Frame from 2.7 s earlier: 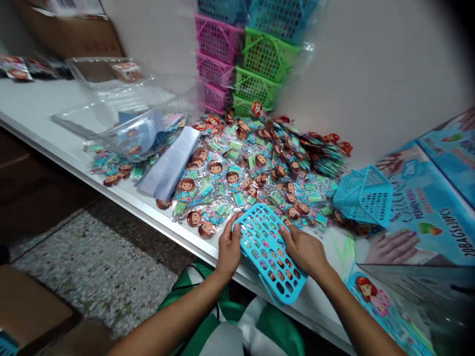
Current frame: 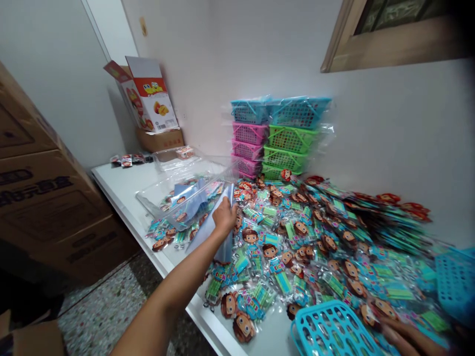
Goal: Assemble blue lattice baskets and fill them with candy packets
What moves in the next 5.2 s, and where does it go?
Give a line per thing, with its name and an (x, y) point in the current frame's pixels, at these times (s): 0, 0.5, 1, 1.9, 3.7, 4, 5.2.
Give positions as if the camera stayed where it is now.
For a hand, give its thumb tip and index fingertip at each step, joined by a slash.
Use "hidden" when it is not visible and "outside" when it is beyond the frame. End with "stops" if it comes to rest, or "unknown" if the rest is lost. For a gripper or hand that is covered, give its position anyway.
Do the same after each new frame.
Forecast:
stack of flat bluish plastic bags: (217, 224) (235, 198) (246, 174) (261, 191) stops
clear plastic wrapping bag: hidden hidden hidden (274, 162) (311, 279) (298, 292) (350, 321)
left hand: (237, 203)/(232, 203) (251, 177)/(246, 175) (265, 161)/(266, 162) (284, 151)/(284, 133) (264, 249)/(264, 242) (261, 253)/(253, 246) (349, 328)/(356, 302)

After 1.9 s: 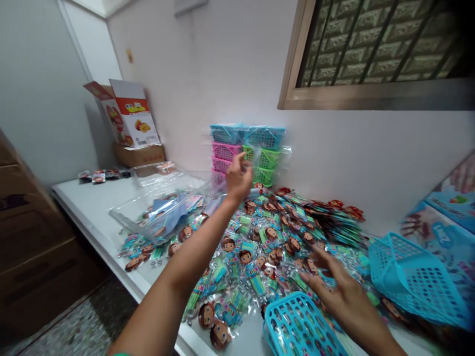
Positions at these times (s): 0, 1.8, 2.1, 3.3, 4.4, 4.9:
blue lidded lattice basket filled with candy packets: (301, 329) (301, 329) (301, 329) (301, 329) outside outside
clear plastic wrapping bag: (241, 178) (275, 274) (265, 287) (297, 298) (279, 288) (277, 278)
left hand: (248, 170)/(247, 156) (239, 255)/(238, 248) (235, 258)/(228, 253) (294, 302)/(300, 282) (261, 268)/(264, 259) (262, 255)/(263, 250)
right hand: (306, 272)/(312, 247) (370, 303)/(321, 300) (312, 296)/(308, 306) (320, 294)/(321, 295) (324, 332)/(318, 318) (337, 336)/(329, 319)

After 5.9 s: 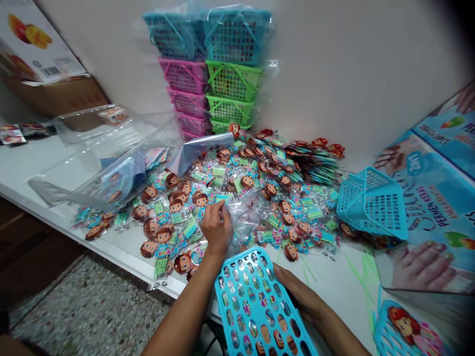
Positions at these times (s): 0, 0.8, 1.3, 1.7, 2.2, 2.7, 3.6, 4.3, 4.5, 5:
blue lidded lattice basket filled with candy packets: (261, 309) outside outside outside outside outside outside outside outside outside
clear plastic wrapping bag: (242, 220) (258, 234) (272, 267) (247, 278) (277, 275) (304, 306) hidden (286, 294) (284, 297) (275, 291)
left hand: (224, 207)/(226, 202) (281, 225)/(272, 226) (284, 290)/(277, 279) (257, 306)/(256, 306) (310, 295)/(292, 300) (307, 355)/(315, 308) unknown
right hand: (274, 263)/(256, 261) outside/(294, 311) outside/(321, 312) outside/(329, 327) outside/(312, 319) outside/(319, 322) outside/(332, 316) (323, 309)/(314, 289) (320, 321)/(299, 297) (301, 296)/(290, 288)

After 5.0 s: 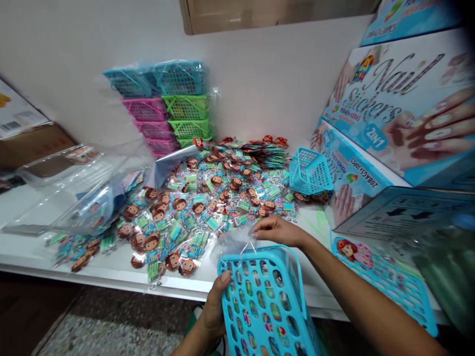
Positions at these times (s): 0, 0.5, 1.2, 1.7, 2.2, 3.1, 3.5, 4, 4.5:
clear plastic wrapping bag: (239, 243) (256, 237) (261, 239) (260, 243) (257, 240) (263, 244) stops
left hand: (231, 271)/(248, 275) (233, 273)/(252, 276) (235, 273)/(255, 273) (240, 287)/(250, 273) (244, 292)/(251, 275) (239, 302)/(256, 302) (239, 306)/(255, 310) (240, 307)/(261, 303) (240, 306)/(261, 306)
right hand: (254, 238)/(251, 240) (290, 256)/(287, 245) (299, 256)/(295, 252) (309, 288)/(303, 280) (296, 312)/(295, 270) (314, 286)/(302, 266) (299, 269)/(284, 257) (296, 262)/(280, 257) (303, 270)/(296, 263)

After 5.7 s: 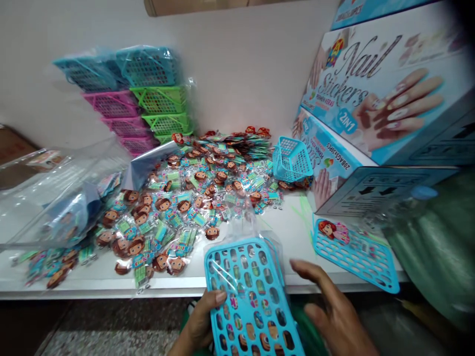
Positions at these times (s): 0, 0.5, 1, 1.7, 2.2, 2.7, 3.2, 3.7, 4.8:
blue lidded lattice basket filled with candy packets: (249, 300) (257, 307) (248, 312) (223, 313) (235, 313) (236, 247) (235, 243) (233, 243) (230, 235)
clear plastic wrapping bag: (243, 242) (250, 255) (239, 266) (219, 277) (231, 288) (236, 245) (235, 245) (232, 246) (229, 238)
left hand: (224, 294)/(242, 293) (232, 353)/(241, 296) (226, 296)/(234, 275) (205, 288)/(230, 286) (217, 330)/(226, 310) (213, 264)/(216, 250) (211, 269)/(216, 266) (212, 272)/(216, 266) (210, 266)/(207, 261)

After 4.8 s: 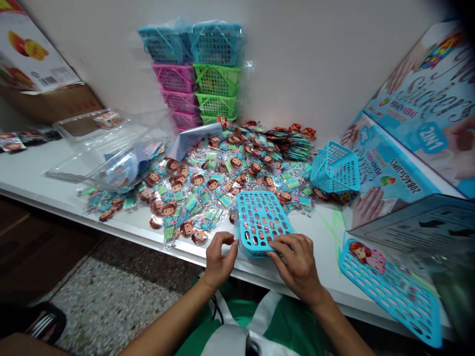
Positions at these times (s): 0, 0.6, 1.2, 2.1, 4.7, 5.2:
left hand: (236, 245)/(233, 239) (230, 237)/(232, 225) (231, 230)/(235, 223) (237, 264)/(246, 258) (151, 144)/(148, 142) (123, 107)/(121, 109)
right hand: (273, 251)/(270, 246) (270, 252)/(266, 247) (268, 253)/(265, 247) (278, 270)/(271, 271) unknown

